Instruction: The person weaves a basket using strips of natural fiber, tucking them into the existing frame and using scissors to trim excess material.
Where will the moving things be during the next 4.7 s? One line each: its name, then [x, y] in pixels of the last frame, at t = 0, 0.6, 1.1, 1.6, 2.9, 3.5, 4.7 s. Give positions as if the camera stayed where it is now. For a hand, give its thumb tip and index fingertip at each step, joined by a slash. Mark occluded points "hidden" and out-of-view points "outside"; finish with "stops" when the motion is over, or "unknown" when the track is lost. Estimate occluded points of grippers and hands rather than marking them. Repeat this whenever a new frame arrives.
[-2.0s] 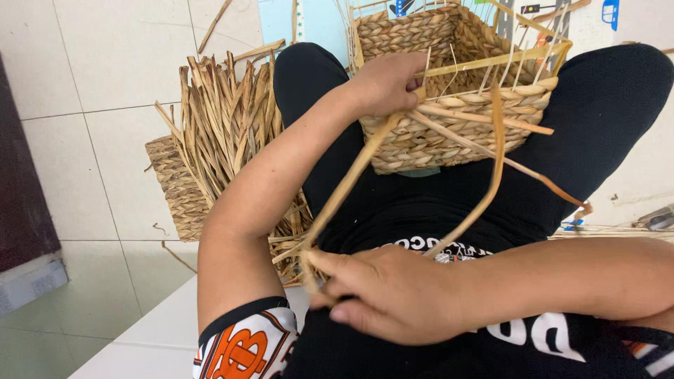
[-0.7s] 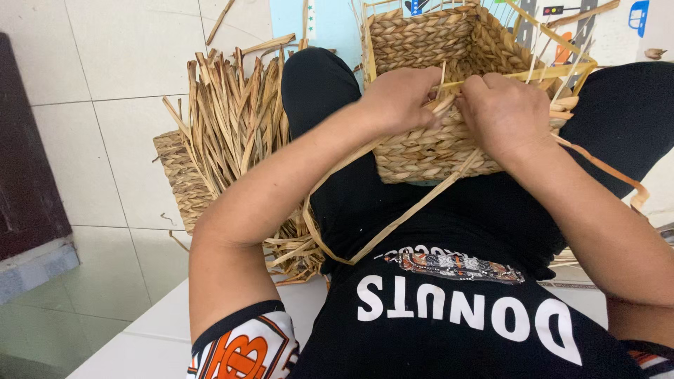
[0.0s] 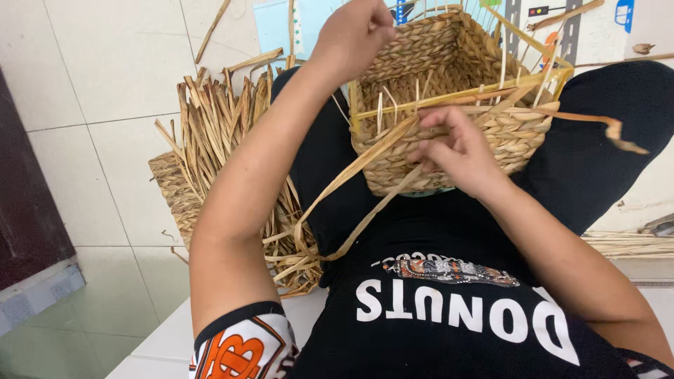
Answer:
woven basket with yellow frame: [453, 103] [448, 103] [450, 101] [447, 97] [437, 98] [435, 85] [429, 79]
long pale fiber strip: [305, 232] [305, 232] [305, 232] [305, 232] [318, 248] [353, 246] [315, 82]
short orange-tipped fiber strip: [579, 118] [534, 119] [435, 90] [381, 91] hidden [381, 77] [373, 171]
left hand: [400, 41]/[395, 41] [418, 96]/[415, 93] [392, 80]/[397, 53] [377, 45]/[387, 29] [385, 51]/[371, 63] [394, 125]/[392, 103] [381, 142]/[383, 130]
right hand: [427, 144]/[426, 126] [412, 161]/[416, 140] [408, 165]/[405, 143] [404, 169]/[402, 148] [400, 109]/[400, 97] [413, 101]/[423, 89] [395, 87]/[403, 83]

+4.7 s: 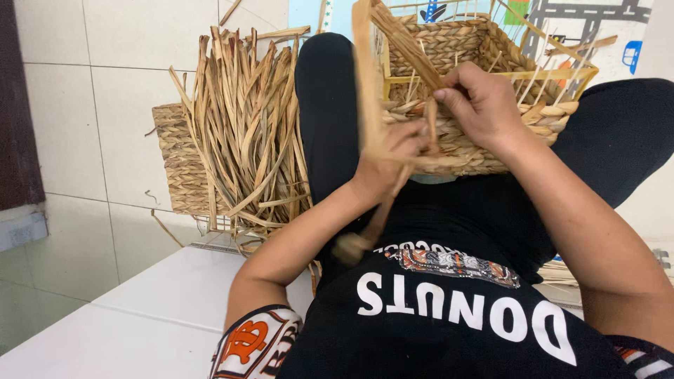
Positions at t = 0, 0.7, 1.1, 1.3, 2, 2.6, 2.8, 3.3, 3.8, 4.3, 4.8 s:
long pale fiber strip: [366, 74] [381, 186] [279, 128] [291, 168] [289, 136] [283, 141] [270, 138] [267, 143] [270, 144] [289, 114] [330, 67]
short orange-tipped fiber strip: [405, 174] [402, 186] [406, 177] [406, 177] [330, 100] [321, 102] [400, 188] [321, 110] [314, 130] [317, 137] [319, 142]
left hand: [416, 146]/[421, 134] [432, 118]/[430, 109] [402, 113]/[396, 92] [396, 110]/[392, 105] [388, 101]/[396, 92] [368, 108]/[372, 106] [420, 95]/[421, 98] [395, 111]/[394, 94] [394, 118]/[382, 108] [385, 102]/[374, 99] [389, 112]/[385, 108]
right hand: [438, 94]/[446, 92] [446, 103]/[452, 94] [436, 114]/[425, 100] [431, 88]/[433, 87] [419, 111]/[422, 94] [419, 102]/[425, 97] [433, 117]/[430, 109] [415, 105]/[412, 96] [417, 89]/[416, 87] [423, 85]/[432, 82] [404, 98]/[411, 99]

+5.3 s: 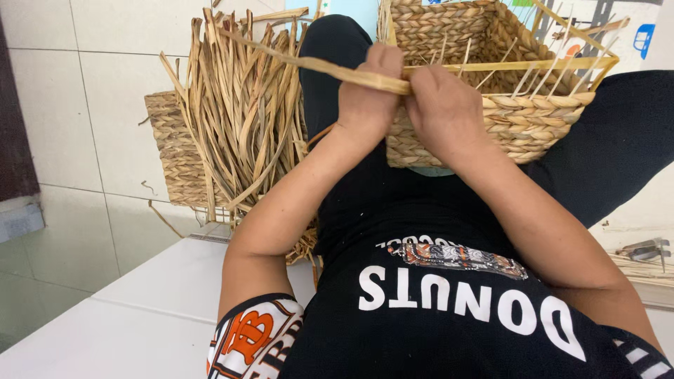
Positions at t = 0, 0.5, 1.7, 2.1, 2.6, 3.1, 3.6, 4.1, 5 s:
woven basket with yellow frame: [487, 82] [484, 88] [478, 77] [478, 77] [469, 83] [473, 89] [497, 88] [538, 92] [460, 75]
long pale fiber strip: [326, 68] [318, 98] [357, 63] [303, 77] [305, 92] [269, 112] [342, 145] [423, 176] [446, 183]
short orange-tipped fiber strip: [319, 137] hidden [336, 127] [336, 127] [336, 127] [360, 113] [388, 97] hidden hidden
left hand: [398, 78]/[392, 66] [383, 78]/[377, 71] [316, 65]/[310, 28] [239, 89]/[241, 82] [232, 115]/[245, 125] [373, 89]/[374, 83] [373, 94]/[378, 91] [387, 54]/[387, 40] [344, 35]/[317, 29]
right hand: [409, 91]/[415, 85] [391, 104]/[396, 97] [482, 55]/[473, 69] [455, 63]/[455, 62] [394, 92]/[385, 75] [417, 91]/[401, 73] [413, 99]/[425, 91] [563, 112]/[577, 107] [581, 97]/[591, 99]

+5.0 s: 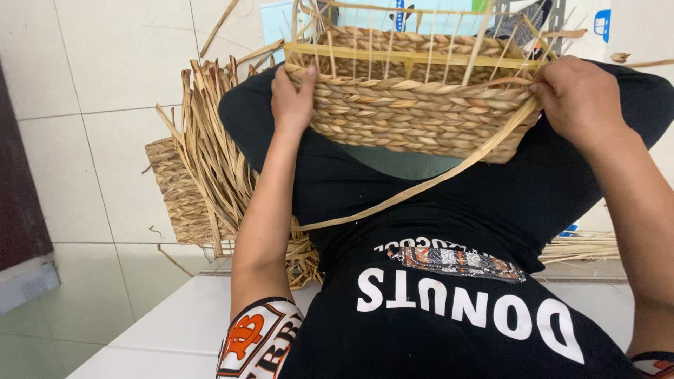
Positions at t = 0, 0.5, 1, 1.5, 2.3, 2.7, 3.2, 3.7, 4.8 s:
woven basket with yellow frame: [416, 86] [413, 96] [429, 91] [426, 84] [385, 96] [282, 112] stops
scissors with red and green handles: hidden hidden hidden hidden hidden hidden hidden [461, 71] [503, 147]
long pale fiber strip: [427, 186] [430, 194] [430, 193] [440, 193] [410, 198] [416, 134] stops
wide fiber strip with brown end: hidden hidden hidden hidden [203, 74] [350, 115] [359, 72] [406, 44] [466, 81]
left hand: [312, 68]/[290, 66] [328, 105]/[285, 88] [197, 144]/[199, 143] [218, 145]/[213, 146] [208, 95]/[208, 86] [270, 154]/[265, 142] [370, 118]/[340, 59] [405, 64]/[397, 32] [463, 99]/[462, 86]
right hand: [538, 88]/[548, 89] [530, 92]/[543, 91] [543, 90]/[543, 95] [545, 98]/[545, 97] [513, 69]/[518, 43] [440, 63]/[440, 66] [406, 18]/[409, 28] [475, 1]/[473, 12] [488, 192]/[491, 145]

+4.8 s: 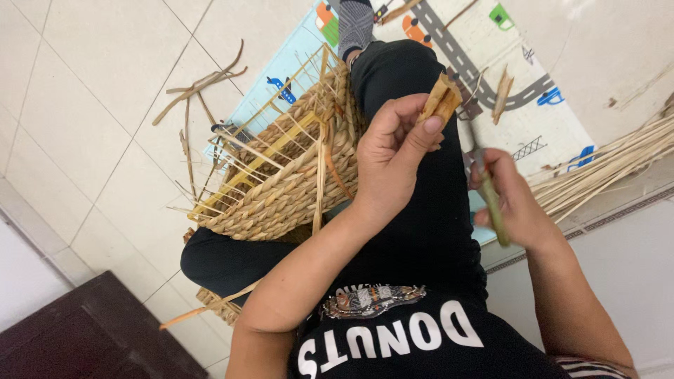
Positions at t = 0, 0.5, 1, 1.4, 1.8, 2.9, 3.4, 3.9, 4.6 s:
woven basket with yellow frame: [279, 158] [279, 158] [279, 158] [279, 158] [399, 62] [407, 56] [403, 61] [387, 64] [374, 71]
scissors with red and green handles: [479, 168] [517, 162] [631, 117] hidden hidden hidden hidden hidden hidden
long pale fiber strip: [319, 195] [319, 195] [319, 195] [319, 195] [319, 195] hidden hidden [379, 155] [436, 97]
short orange-tipped fiber strip: [335, 168] [335, 168] [335, 168] [335, 168] [335, 168] [603, 54] [549, 76] [472, 67] hidden
wide fiber strip with brown end: [437, 105] [478, 116] [412, 53] [399, 71] [460, 47] [497, 63] [457, 81] [461, 73] [335, 132]
left hand: [436, 123]/[435, 110] [478, 121]/[480, 113] [415, 62]/[416, 62] [407, 77]/[388, 76] [457, 56]/[456, 38] [473, 68]/[479, 55] [462, 101]/[459, 59] [449, 80]/[452, 72] [437, 135]/[441, 127]
right hand: [478, 208]/[481, 158] [487, 204]/[493, 169] [595, 138]/[593, 143] [570, 131]/[575, 142] [487, 97]/[499, 56] [517, 70]/[520, 71] [483, 81]/[472, 53] [482, 73]/[475, 51] [462, 72]/[468, 66]

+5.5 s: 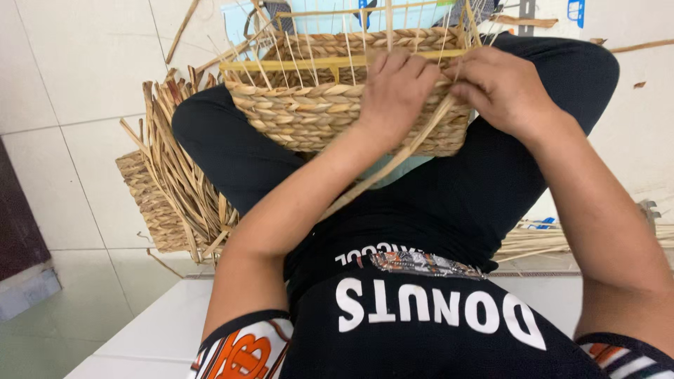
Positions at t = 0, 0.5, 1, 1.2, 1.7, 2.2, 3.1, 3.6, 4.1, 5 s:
long pale fiber strip: [384, 171] [344, 144] [422, 72] [257, 69] [270, 86] [267, 110] [268, 116] [255, 131] [246, 145] [251, 154]
short orange-tipped fiber strip: hidden hidden hidden hidden hidden [411, 114] hidden hidden hidden [431, 118]
wide fiber strip with brown end: [444, 76] [354, 136] [375, 123] [365, 128] [440, 86] [432, 83] [351, 108] [307, 111] [292, 95] [275, 135]
left hand: [440, 81]/[436, 68] [430, 108]/[424, 90] [391, 62]/[385, 65] [371, 55]/[373, 44] [443, 93]/[438, 103] [415, 79]/[410, 76] [418, 111]/[422, 94] [404, 78]/[397, 73] [421, 96]/[413, 100] [388, 86]/[391, 80]
right hand: [453, 89]/[454, 80] [461, 60]/[458, 61] [446, 80]/[452, 67] [448, 68]/[458, 67] [451, 73]/[457, 67] [452, 59]/[452, 61] [447, 80]/[452, 69] [461, 62]/[472, 49] [442, 81]/[453, 77] [438, 60]/[438, 62]

